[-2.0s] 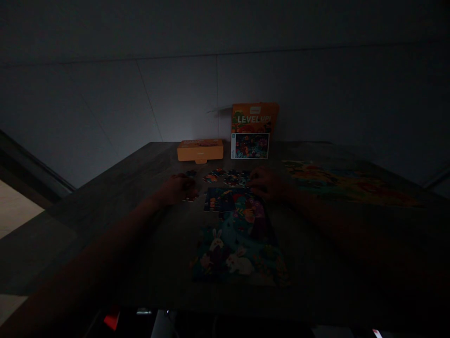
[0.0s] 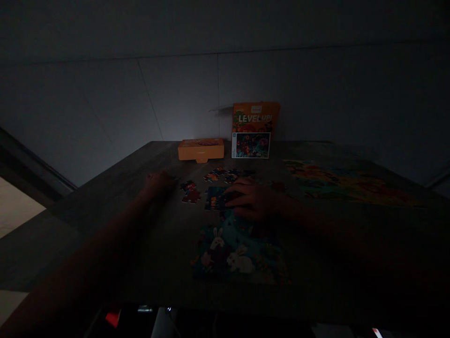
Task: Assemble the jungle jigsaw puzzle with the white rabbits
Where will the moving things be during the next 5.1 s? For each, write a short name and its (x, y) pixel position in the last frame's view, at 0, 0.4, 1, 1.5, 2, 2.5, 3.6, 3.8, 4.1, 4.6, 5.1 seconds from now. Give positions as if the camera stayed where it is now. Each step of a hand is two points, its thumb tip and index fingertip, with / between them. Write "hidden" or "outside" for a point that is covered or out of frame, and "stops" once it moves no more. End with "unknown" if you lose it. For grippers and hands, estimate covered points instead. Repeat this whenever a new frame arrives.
dark blue puzzle piece with pale patch: (169, 181) (170, 182) (171, 184) (189, 180) (227, 201) (227, 201) (213, 210) stops
left hand: (178, 181)/(169, 186) (176, 184)/(169, 187) (178, 187)/(171, 191) (197, 183)/(194, 172) (226, 207)/(224, 193) (225, 203)/(224, 194) (206, 212)/(209, 210) (207, 215)/(209, 213) stops
right hand: (236, 211)/(228, 207) (237, 201)/(231, 196) (240, 194)/(233, 190) (239, 195)/(231, 183) (230, 214)/(220, 191) (229, 212)/(226, 193) (234, 205)/(230, 194) (234, 207)/(229, 198) (234, 222)/(224, 217) (236, 226)/(224, 222) (236, 226)/(224, 221)

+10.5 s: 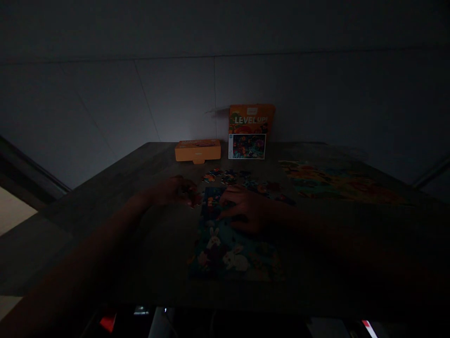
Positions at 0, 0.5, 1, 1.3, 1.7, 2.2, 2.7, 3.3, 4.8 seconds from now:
red patterned puzzle piece: (195, 200) (193, 200) (194, 197) (205, 191) (211, 198) (213, 200) (213, 199) (213, 199) hidden
left hand: (192, 202)/(195, 189) (191, 209)/(197, 198) (194, 207)/(196, 200) (205, 190)/(205, 187) (206, 195)/(209, 194) (192, 187)/(184, 187) (196, 189)/(191, 187) (212, 207)/(220, 204) (211, 207)/(222, 203)
right hand: (232, 226)/(219, 221) (232, 226)/(220, 221) (232, 226)/(220, 221) (232, 225)/(220, 221) (231, 224)/(220, 221) (234, 216)/(220, 208) (239, 193)/(234, 185) (235, 198)/(230, 190) (258, 193)/(253, 185)

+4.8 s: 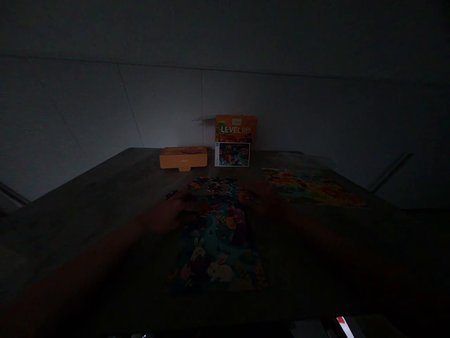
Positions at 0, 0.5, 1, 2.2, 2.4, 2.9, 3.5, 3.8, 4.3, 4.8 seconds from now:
blue puzzle piece with orange figure: (245, 197) (220, 214) (178, 184) (197, 217) (189, 202) (181, 202) (176, 203) (177, 202) (181, 202) (181, 204)
left hand: (196, 217)/(207, 212) (216, 218)/(223, 208) (173, 180)/(175, 178) (205, 213)/(206, 207) (190, 194)/(196, 193) (184, 192)/(187, 192) (169, 199)/(174, 200) (175, 203)/(183, 201) (185, 207)/(191, 200) (184, 207)/(190, 202)
right hand: (242, 201)/(238, 193) (227, 219)/(218, 207) (231, 223)/(222, 216) stops

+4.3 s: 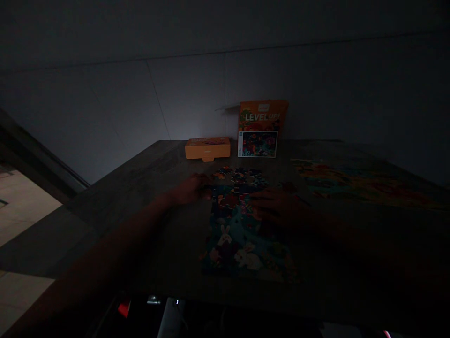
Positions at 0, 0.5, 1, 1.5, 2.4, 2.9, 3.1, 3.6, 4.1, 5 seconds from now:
dark puzzle piece with red spot: hidden hidden hidden hidden hidden hidden hidden (299, 199) (287, 196) (263, 210)
left hand: (210, 195)/(216, 188) (210, 195)/(215, 191) (208, 194)/(213, 191) (208, 194)/(213, 190) (209, 194)/(216, 194) (213, 199)/(215, 201) (214, 200)/(215, 202) (228, 226)/(245, 216) (226, 226)/(244, 218) (241, 231)/(265, 223)
right hand: (258, 215)/(248, 207) (258, 214)/(248, 207) (258, 214)/(249, 207) (258, 214)/(248, 207) (258, 214)/(249, 206) (263, 203)/(255, 199) (283, 182)/(286, 188) (296, 209)/(288, 194) (288, 203)/(286, 194) (267, 220)/(260, 211)

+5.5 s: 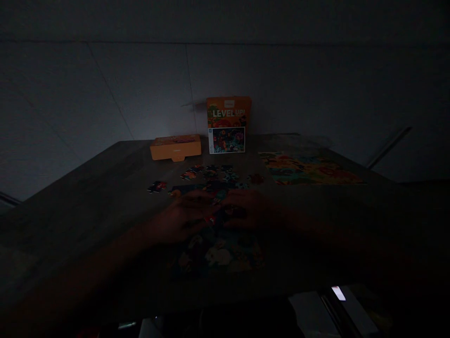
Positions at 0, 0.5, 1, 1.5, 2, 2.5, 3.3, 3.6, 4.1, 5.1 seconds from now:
dark puzzle piece with coral-pink figure: (157, 187) (157, 187) (155, 189) (152, 192) (150, 193) (157, 193) (168, 184) (166, 185) (170, 199) (172, 202)
left hand: (207, 221)/(225, 207) (210, 229)/(219, 206) (176, 188)/(182, 184) (154, 192)/(155, 189) (156, 201)/(141, 201) (161, 192)/(163, 188) (161, 186)/(165, 181) (162, 192)/(171, 177) (170, 209)/(166, 203) (163, 224)/(168, 208)
right hand: (225, 227)/(221, 212) (226, 224)/(213, 208) (231, 219)/(214, 208) (234, 212)/(219, 205) stops

